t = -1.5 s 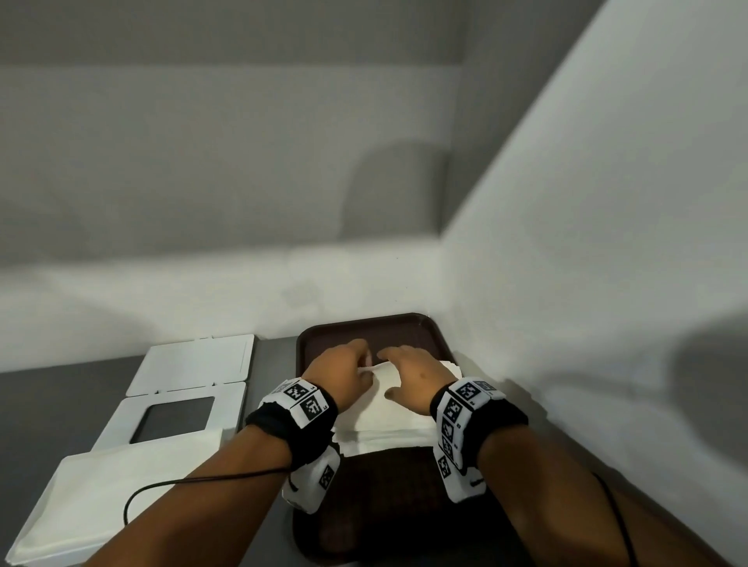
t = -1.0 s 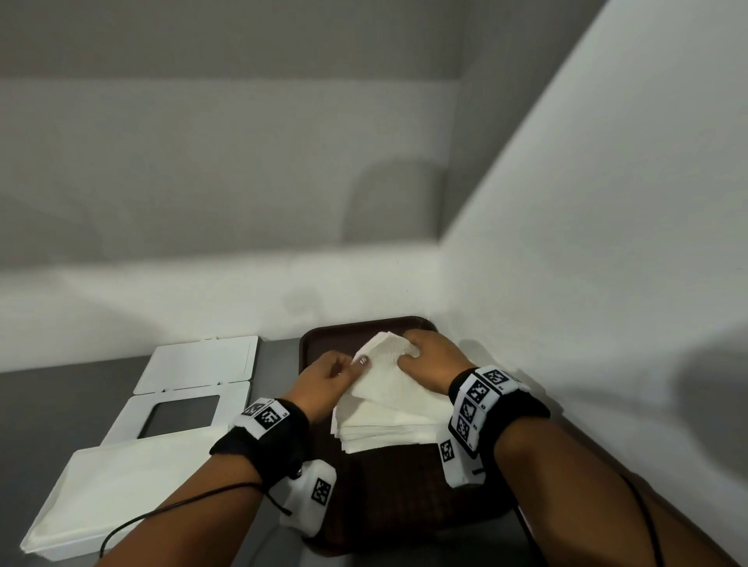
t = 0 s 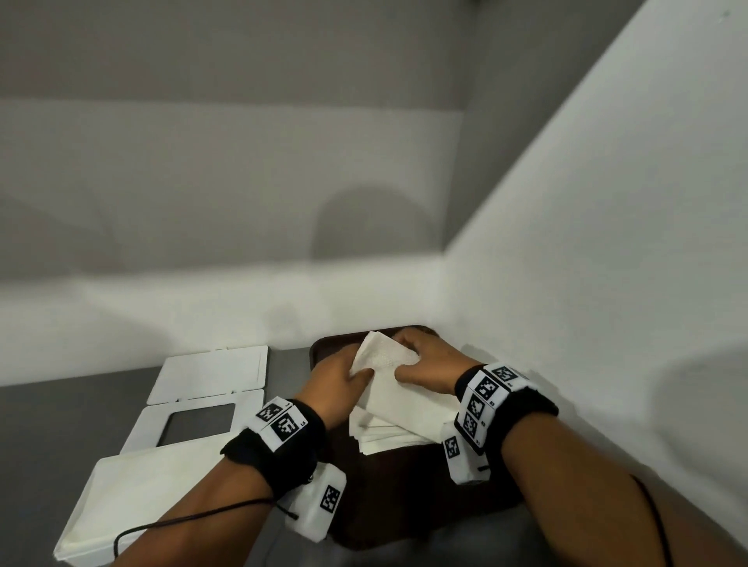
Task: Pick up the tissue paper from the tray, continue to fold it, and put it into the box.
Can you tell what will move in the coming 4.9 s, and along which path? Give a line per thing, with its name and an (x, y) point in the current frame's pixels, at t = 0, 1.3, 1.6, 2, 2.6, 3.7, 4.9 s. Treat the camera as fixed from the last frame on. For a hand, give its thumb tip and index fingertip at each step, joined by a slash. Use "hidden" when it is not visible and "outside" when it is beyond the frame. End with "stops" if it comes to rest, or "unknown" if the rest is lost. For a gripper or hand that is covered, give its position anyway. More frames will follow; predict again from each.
first bunch of white tissues: (397, 389) (197, 475) (195, 478) (198, 479) (202, 484) (136, 496) (136, 496)
second bunch of white tissues: hidden (391, 402) (391, 402) (391, 402) (391, 402) (391, 402) (408, 396)
left hand: (370, 366)/(371, 345) (105, 490)/(94, 455) (102, 495)/(96, 453) (131, 482)/(132, 447) (167, 510)/(172, 464) (299, 397)/(294, 391) (395, 371)/(394, 361)
right hand: (392, 373)/(388, 352) (221, 457)/(241, 441) (213, 465)/(233, 436) (201, 469)/(203, 434) (204, 497)/(187, 462) (336, 400)/(336, 386) (404, 389)/(403, 379)

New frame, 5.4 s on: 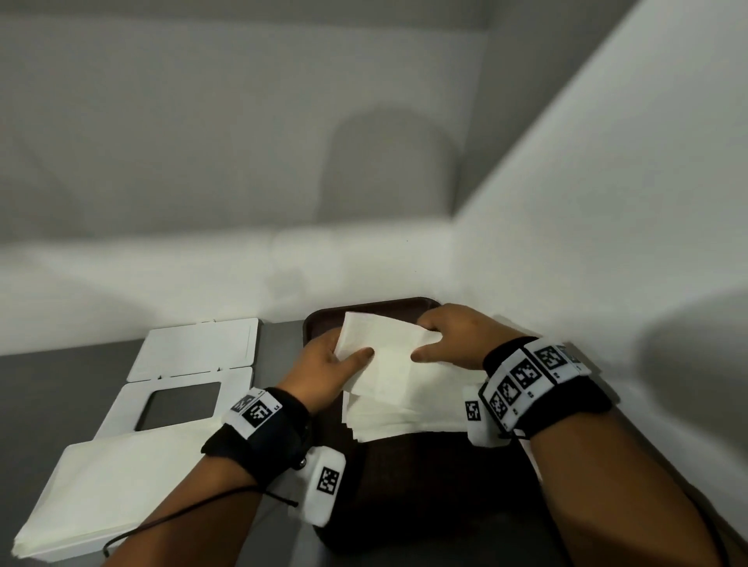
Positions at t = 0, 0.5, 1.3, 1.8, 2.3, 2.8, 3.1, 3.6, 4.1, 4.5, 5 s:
second bunch of white tissues: (403, 362) (231, 351) (28, 447) (29, 443) (47, 448) (41, 423) (103, 443) (121, 479) (116, 480) (140, 477) (145, 477)
left hand: (371, 347)/(370, 336) (181, 344)/(257, 347) (36, 413)/(89, 412) (35, 399)/(59, 373) outside/(85, 380) (18, 394)/(53, 372) (35, 440)/(18, 411) (54, 481)/(48, 448) (73, 471)/(70, 428) (137, 498)/(147, 446) (126, 503)/(145, 442)
right hand: (409, 355)/(415, 345) (254, 344)/(260, 335) (59, 397)/(71, 374) (48, 394)/(85, 381) (66, 393)/(86, 381) (98, 460)/(117, 438) (174, 429)/(188, 414) (200, 440)/(218, 414) (174, 438)/(191, 392) (161, 493)/(154, 446) (190, 499)/(168, 445)

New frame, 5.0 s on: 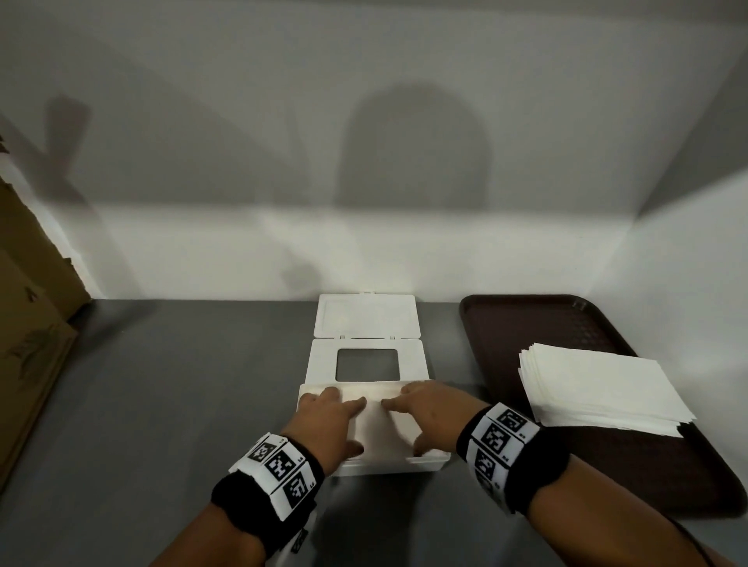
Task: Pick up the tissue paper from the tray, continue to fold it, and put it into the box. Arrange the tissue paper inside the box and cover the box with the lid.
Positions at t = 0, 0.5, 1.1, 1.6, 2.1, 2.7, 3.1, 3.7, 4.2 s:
white hinged box lid with window: (367, 339) (367, 339) (367, 339) (366, 337) (367, 324) (355, 370) (367, 375) stops
left hand: (362, 441)/(363, 392) (361, 448)/(361, 394) (293, 352)/(288, 361) (306, 369)/(309, 374) (302, 359)/(306, 361) (277, 443)/(289, 435) (293, 437)/(299, 435) stops
right hand: (414, 448)/(382, 398) (422, 440)/(388, 399) (442, 368)/(439, 370) (419, 357)/(427, 369) (429, 357)/(437, 367) (429, 415)/(435, 411) (440, 421)/(443, 418) (439, 424)/(443, 435) (433, 437)/(443, 442)

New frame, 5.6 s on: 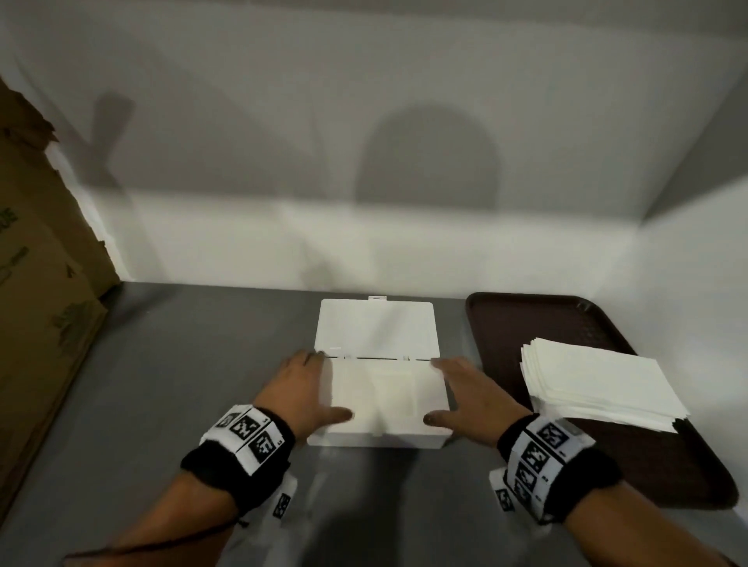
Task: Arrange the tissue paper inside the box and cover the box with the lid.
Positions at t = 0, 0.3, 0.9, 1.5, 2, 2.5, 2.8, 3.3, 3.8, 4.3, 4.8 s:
left hand: (352, 407)/(322, 351) (355, 423)/(345, 362) (352, 430)/(357, 362) (354, 429)/(357, 360) (369, 414)/(365, 381) (368, 414)/(365, 380) (370, 415)/(368, 378) (369, 391)/(369, 389) (348, 377)/(349, 380) (362, 381)/(363, 382) (361, 383)/(361, 384)
right hand: (421, 415)/(431, 357) (426, 423)/(422, 361) (427, 424)/(413, 367) (428, 426)/(411, 358) (392, 407)/(389, 375) (390, 411)/(383, 374) (388, 395)/(385, 394) (384, 388)/(387, 391) (392, 390)/(398, 391) stops

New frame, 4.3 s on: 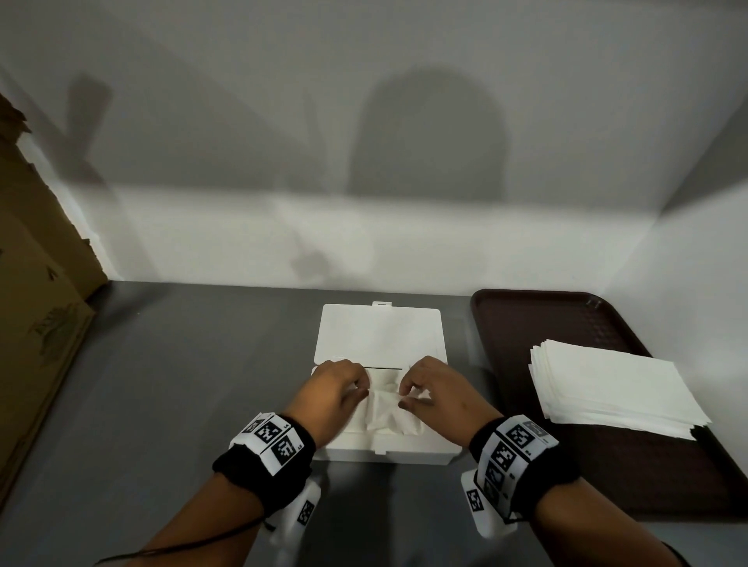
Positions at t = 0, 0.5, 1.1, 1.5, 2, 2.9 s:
left hand: (364, 389)/(365, 390) (363, 391)/(363, 392) (358, 389)/(358, 391) (367, 384)/(369, 398) (379, 394)/(381, 388) (376, 354)/(367, 370)
right hand: (401, 401)/(403, 397) (396, 399)/(398, 399) (400, 395)/(403, 397) (392, 386)/(403, 403) (382, 407)/(387, 400) (392, 369)/(396, 377)

